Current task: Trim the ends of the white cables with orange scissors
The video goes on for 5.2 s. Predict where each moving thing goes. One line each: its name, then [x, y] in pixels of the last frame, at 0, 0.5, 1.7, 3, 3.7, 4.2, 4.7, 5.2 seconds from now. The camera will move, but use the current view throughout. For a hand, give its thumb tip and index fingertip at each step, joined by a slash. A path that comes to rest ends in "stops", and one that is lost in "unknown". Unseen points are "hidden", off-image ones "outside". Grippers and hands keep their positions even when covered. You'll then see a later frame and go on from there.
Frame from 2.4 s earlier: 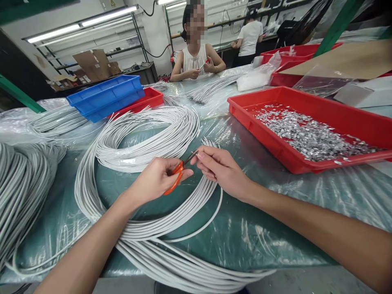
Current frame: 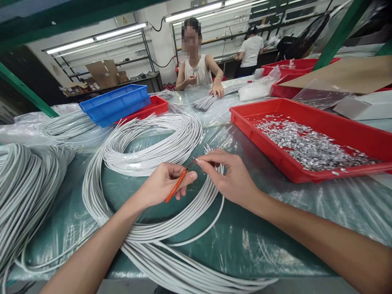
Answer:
orange-handled scissors: [183, 174] [183, 175] [182, 175] [173, 164] [176, 167] [174, 167] [181, 172] [176, 166]
white cable: [198, 237] [198, 238] [199, 238] [194, 243] [197, 242] [197, 242] [204, 247] [199, 244]
left hand: [199, 177]/[187, 189] [199, 179]/[185, 189] [197, 174]/[185, 186] [193, 168]/[186, 176] [192, 169]/[187, 173] [191, 169]/[180, 184] [188, 178]/[187, 179] [190, 174]/[183, 182]
right hand: [198, 161]/[195, 168] [198, 161]/[197, 171] [204, 157]/[203, 165] [192, 167]/[191, 175] [191, 168]/[191, 177] [194, 170]/[191, 177] [193, 170]/[197, 182] [195, 172]/[194, 179]

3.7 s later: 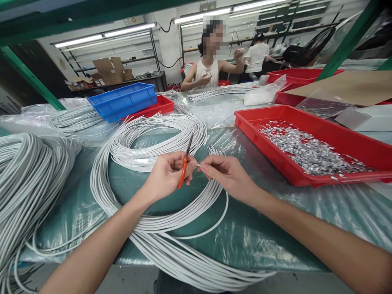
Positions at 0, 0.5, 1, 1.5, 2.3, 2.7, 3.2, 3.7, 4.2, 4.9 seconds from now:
orange-handled scissors: [185, 163] [183, 163] [189, 169] [185, 163] [185, 164] [180, 164] [193, 171] [193, 170] [177, 155] [167, 156]
white cable: [204, 233] [204, 232] [210, 238] [206, 234] [204, 236] [205, 236] [211, 238] [207, 238] [203, 233] [222, 256]
left hand: [201, 166]/[196, 170] [200, 166]/[189, 179] [196, 175]/[195, 176] [198, 170]/[192, 178] [198, 170]/[190, 179] [199, 169]/[188, 179] [203, 177]/[195, 181] [195, 176]/[192, 178] [197, 160]/[190, 164] [188, 156]/[179, 166]
right hand: [201, 165]/[199, 174] [202, 167]/[199, 174] [202, 167]/[204, 179] [203, 169]/[202, 175] [201, 169]/[200, 173] [203, 168]/[202, 172] [204, 172]/[207, 179] [200, 166]/[208, 180] [205, 159]/[206, 170] [286, 186]/[269, 180]

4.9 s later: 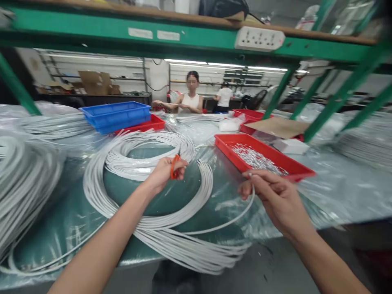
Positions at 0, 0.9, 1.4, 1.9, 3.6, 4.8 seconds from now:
orange-handled scissors: [175, 163] [178, 166] [177, 167] [182, 167] [180, 162] [182, 174]
white cable: [220, 227] [222, 249] hidden hidden hidden hidden
left hand: [191, 163]/[184, 171] [193, 169]/[185, 174] [192, 167]/[184, 177] [194, 167]/[194, 173] [180, 167]/[176, 171] [185, 176]/[182, 180]
right hand: [251, 176]/[242, 176] [243, 228]/[245, 236] [188, 170]/[187, 169] [236, 145]/[236, 150] [197, 164]/[199, 168] [198, 180]/[203, 180]

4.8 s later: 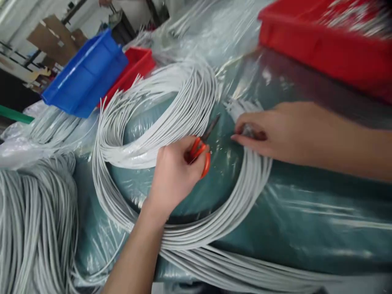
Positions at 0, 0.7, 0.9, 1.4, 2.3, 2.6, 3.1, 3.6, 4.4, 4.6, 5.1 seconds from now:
orange-handled scissors: [201, 148] [212, 159] [205, 152] [188, 148] [209, 157] [213, 161] [215, 163] [214, 164] [215, 167] [214, 166] [216, 168]
white cable: hidden hidden hidden [289, 244] [300, 264] [302, 268] [297, 262] [318, 285] outside outside [306, 277]
left hand: [207, 150]/[204, 159] [213, 158]/[203, 171] [210, 157]/[199, 170] [214, 141]/[207, 142] [230, 155]/[215, 163] [238, 159]/[218, 169] [236, 164]/[215, 177] [230, 167]/[214, 177] [238, 169]/[215, 180] [238, 168]/[214, 180] [250, 167]/[222, 183]
right hand: [235, 140]/[245, 134] [252, 117]/[263, 126] [250, 119]/[256, 123] [239, 146]/[239, 147] [260, 103]/[258, 128] [260, 114]/[248, 139] [254, 130]/[253, 156] [263, 132]/[258, 165] [267, 134]/[275, 162] [266, 131]/[261, 159] [255, 130]/[258, 153]

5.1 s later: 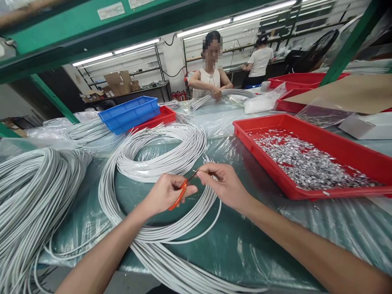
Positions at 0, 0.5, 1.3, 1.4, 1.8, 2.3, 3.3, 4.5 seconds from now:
orange-handled scissors: [183, 187] [186, 189] [186, 188] [186, 188] [185, 189] [180, 183] [177, 179] hidden
white cable: [198, 237] [199, 236] [200, 239] [200, 239] [199, 238] [218, 224] [219, 225] [194, 182]
left hand: [197, 190]/[184, 197] [201, 188]/[188, 200] [200, 192]/[186, 197] [200, 192]/[185, 197] [201, 190]/[186, 200] [197, 179]/[190, 190] [188, 181]/[186, 184] unknown
right hand: [198, 172]/[199, 182] [203, 170]/[200, 176] [198, 171]/[201, 185] [198, 171]/[199, 185] [198, 172]/[200, 180] [200, 170]/[199, 178] [191, 180]/[189, 184] [194, 183]/[193, 189]

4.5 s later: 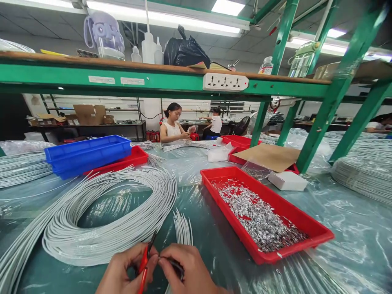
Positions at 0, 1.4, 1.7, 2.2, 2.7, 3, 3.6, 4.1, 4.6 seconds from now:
orange-handled scissors: hidden [146, 268] [145, 269] [147, 269] [147, 280] [144, 270] [143, 264] stops
white cable: [160, 257] outside outside outside outside outside outside outside outside
right hand: [161, 260]/[158, 270] [167, 243]/[164, 253] [166, 244]/[164, 254] [165, 244]/[164, 255] [169, 243]/[173, 255] [169, 240]/[168, 251] [159, 261]/[161, 278] [162, 265]/[159, 278] [159, 256]/[163, 276]

